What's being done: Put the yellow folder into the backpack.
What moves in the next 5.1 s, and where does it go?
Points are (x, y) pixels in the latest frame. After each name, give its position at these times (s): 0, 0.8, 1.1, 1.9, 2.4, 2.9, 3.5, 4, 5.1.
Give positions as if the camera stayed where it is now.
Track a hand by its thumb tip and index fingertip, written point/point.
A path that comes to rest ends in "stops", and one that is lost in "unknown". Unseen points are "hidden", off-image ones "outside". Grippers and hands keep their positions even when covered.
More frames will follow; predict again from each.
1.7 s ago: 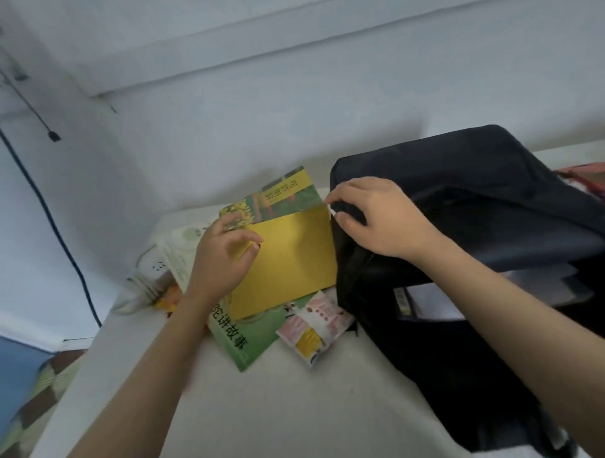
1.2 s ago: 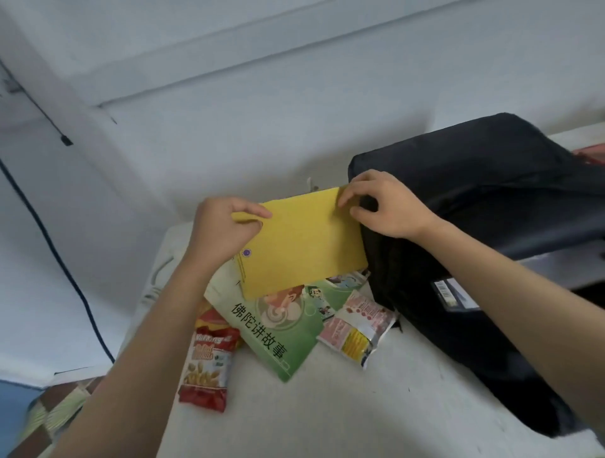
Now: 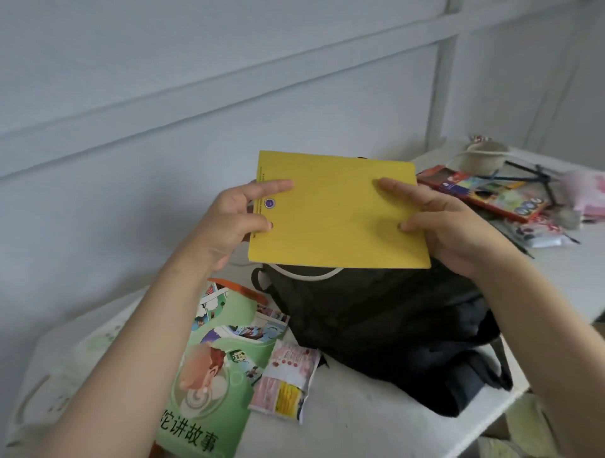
yellow folder: (337, 212) (502, 227) (497, 230) (459, 251) (474, 251) (439, 271) (377, 230) (374, 222) (371, 219)
black backpack: (388, 302) (388, 302) (370, 269) (370, 273) (372, 275) (381, 276) stops
left hand: (270, 227)/(293, 187) (438, 333)/(435, 243) (378, 254)/(381, 195) (374, 288)/(366, 236) (353, 261)/(376, 242) (334, 216)/(361, 189) (331, 218)/(361, 190) (330, 216)/(363, 192) (327, 214)/(358, 189)
right hand: (399, 227)/(378, 185) (545, 276)/(569, 230) (541, 280)/(562, 236) (506, 286)/(513, 243) (530, 295)/(535, 249) (498, 301)/(483, 255) (389, 245)/(411, 217) (357, 250)/(353, 220) (343, 258)/(350, 228)

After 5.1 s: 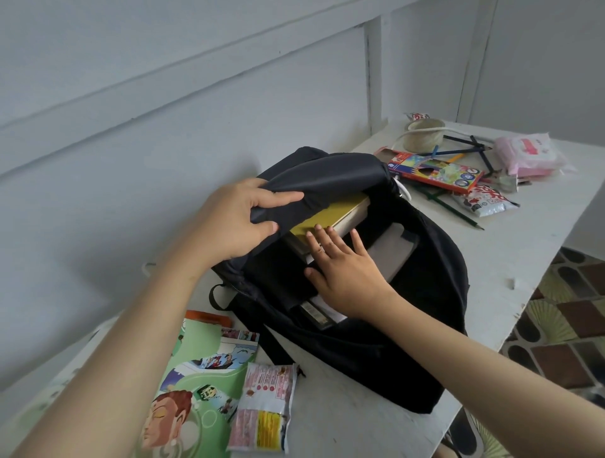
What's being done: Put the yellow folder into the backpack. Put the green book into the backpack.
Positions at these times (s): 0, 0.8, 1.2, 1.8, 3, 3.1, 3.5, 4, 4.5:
green illustrated book: (189, 392) (189, 392) (183, 422) (138, 419) (301, 271) (328, 264) (432, 215) (443, 214) (407, 255)
black backpack: (340, 279) (332, 288) (332, 288) (332, 288) (332, 288) (332, 288) (332, 288) (331, 272) (332, 274)
left hand: (277, 220)/(305, 188) (123, 393)/(131, 370) outside/(131, 439) outside/(49, 453) (228, 300)/(231, 243) (256, 286)/(256, 228) (403, 336)/(388, 257) (334, 257)/(323, 207) (309, 231)/(309, 194)
right hand: (304, 263)/(306, 228) (173, 370)/(162, 365) (162, 345)/(154, 350) (144, 335)/(106, 340) (367, 278)/(340, 247) (393, 273)/(370, 235) (490, 247)/(499, 205) (523, 250)/(525, 206) (480, 269)/(461, 231)

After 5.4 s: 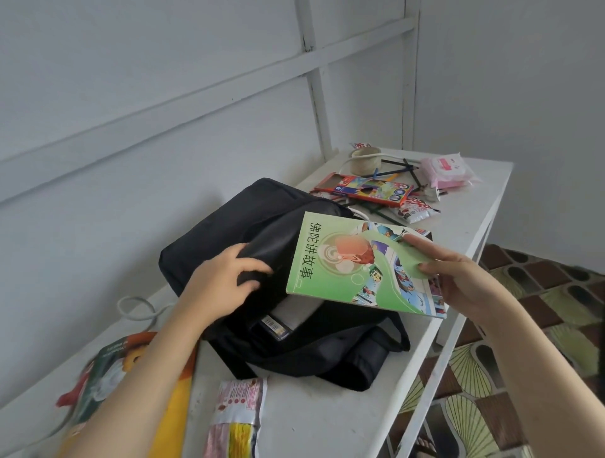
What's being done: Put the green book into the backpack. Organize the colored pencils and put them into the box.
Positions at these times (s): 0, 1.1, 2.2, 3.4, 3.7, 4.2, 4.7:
green illustrated book: (365, 263) (275, 250) (277, 241) hidden hidden hidden hidden
red colored-pencil box: (366, 189) (366, 189) (366, 189) (366, 189) (368, 185) (388, 175) (412, 193)
left hand: (262, 280)/(277, 267) (234, 247)/(252, 214) (232, 249)/(246, 215) (342, 212)/(347, 199) (367, 234)/(361, 237) (385, 232)/(379, 224) (414, 199)/(409, 184)
right hand: (416, 271)/(399, 240) (298, 252)/(301, 233) (269, 274)/(266, 239) (406, 202)/(397, 191) (401, 192)/(392, 180) (410, 182)/(399, 169) (446, 222)/(429, 193)

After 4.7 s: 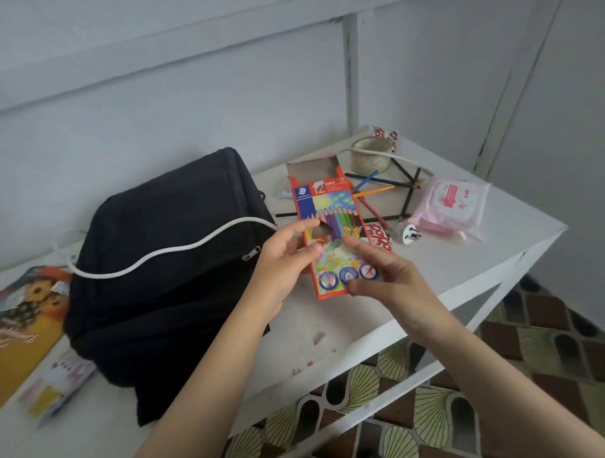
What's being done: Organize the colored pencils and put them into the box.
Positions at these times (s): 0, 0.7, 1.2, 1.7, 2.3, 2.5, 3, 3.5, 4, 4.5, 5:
red colored-pencil box: (333, 231) (374, 286) (398, 291) (395, 293) (379, 269) (378, 269) (373, 279) stops
dark brown pencil: (410, 194) (410, 194) (410, 194) (410, 194) (410, 194) (410, 194) (410, 194) (410, 194) (391, 195) (440, 149) (476, 197)
pinkish-red pencil: (372, 212) (372, 212) (372, 212) (372, 212) (372, 212) (372, 212) (372, 212) (372, 212) (362, 187) (360, 163) (375, 167)
pink wet wipes pack: (451, 207) (451, 207) (451, 207) (451, 207) (445, 191) (444, 190) (438, 189) (441, 177) (490, 147) stops
red and white Popo snack packet: (378, 238) (378, 238) (378, 238) (378, 238) (347, 218) (346, 217) (348, 222) stops
left hand: (323, 243)/(322, 221) (363, 299)/(355, 279) (390, 332)/(384, 277) (407, 278)/(398, 241) (386, 257)/(373, 225) (384, 256)/(373, 224) (349, 259)/(339, 230) (351, 254)/(347, 225) (342, 218)/(353, 209) (334, 175)/(349, 162) (355, 166)/(364, 154)
right hand: (345, 288)/(341, 243) (449, 249)/(449, 220) (472, 263)/(474, 244) (408, 226)/(404, 201) (391, 208)/(389, 187) (392, 206)/(390, 188) (419, 219)/(420, 193) (416, 207)/(411, 182) (384, 192)/(375, 196) (431, 149)/(444, 119) (474, 190)/(488, 165)

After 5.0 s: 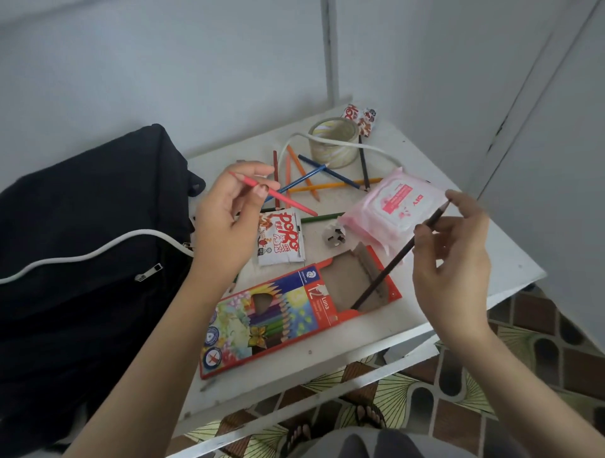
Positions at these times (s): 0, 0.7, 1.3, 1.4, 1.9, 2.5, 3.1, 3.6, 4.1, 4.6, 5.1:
red colored-pencil box: (293, 312) (293, 312) (293, 312) (293, 312) (284, 322) (284, 312) (289, 310) stops
dark brown pencil: (401, 255) (368, 294) (343, 317) (344, 316) (350, 305) stops
pinkish-red pencil: (276, 195) (294, 206) (378, 237) (382, 251) (349, 306) (336, 287) (323, 269) stops
dark blue pencil: (330, 172) (330, 172) (330, 172) (330, 172) (330, 172) (330, 172) (326, 168) (371, 211) (360, 270) (348, 283) (334, 304)
dark green pencil: (239, 248) (239, 248) (239, 248) (239, 248) (239, 248) (239, 248) (247, 240) (235, 208) (288, 205) (306, 212) (328, 239)
left hand: (262, 184)/(271, 170) (276, 188)/(286, 171) (370, 251)/(381, 194) (366, 267)/(380, 212) (345, 317)/(340, 297) (328, 283)/(322, 276) (240, 253)/(234, 261) (228, 194)/(227, 187) (282, 187)/(278, 161) (304, 192)/(300, 175) (336, 220)/(342, 192)
right hand: (422, 226)/(446, 194) (376, 306)/(411, 258) (377, 292)/(394, 265) (376, 291)/(398, 257) (374, 286)/(373, 272) (363, 226)/(350, 221) (360, 173)/(363, 172) (409, 169)/(414, 163) (371, 267)/(401, 222) (359, 296)/(396, 240) (364, 290)/(374, 272)

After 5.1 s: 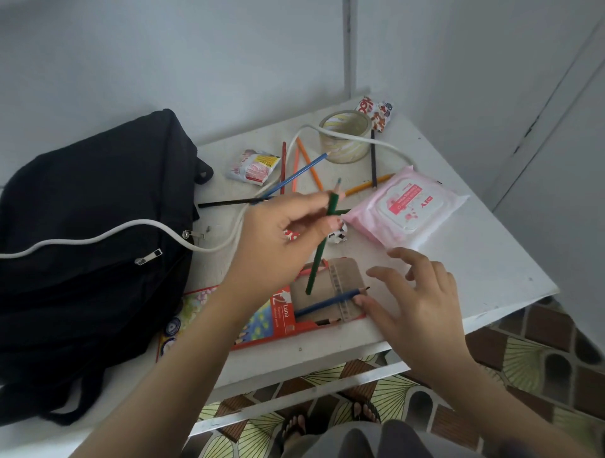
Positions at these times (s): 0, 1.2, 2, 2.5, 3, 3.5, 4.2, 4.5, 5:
red colored-pencil box: (267, 310) (273, 307) (275, 303) stops
dark blue pencil: (329, 302) (343, 289) (329, 292) stops
dark green pencil: (323, 236) (329, 289) (327, 282) (331, 289) stops
dark purple pencil: (373, 159) (373, 159) (373, 159) (373, 154) (388, 148) (397, 204) (361, 247) (347, 276) (334, 281)
light green pencil: (340, 212) (340, 212) (340, 212) (333, 213) (339, 208) (303, 163) (281, 227) (279, 233) (316, 229)
left hand: (333, 217)/(342, 188) (332, 311)/(315, 295) (335, 301)/(336, 272) (311, 215)/(322, 213) (329, 207)/(330, 206) (296, 167)/(295, 151) (280, 230)/(282, 218) (272, 227)/(275, 208) (320, 220)/(328, 197)
right hand: (361, 290)/(373, 273) (375, 272)/(390, 248) (356, 290)/(345, 270) (372, 164)/(389, 162) (395, 136)/(405, 139) (430, 169)/(454, 153) (357, 272)/(407, 209) (368, 270)/(383, 264) (383, 272)/(358, 266)

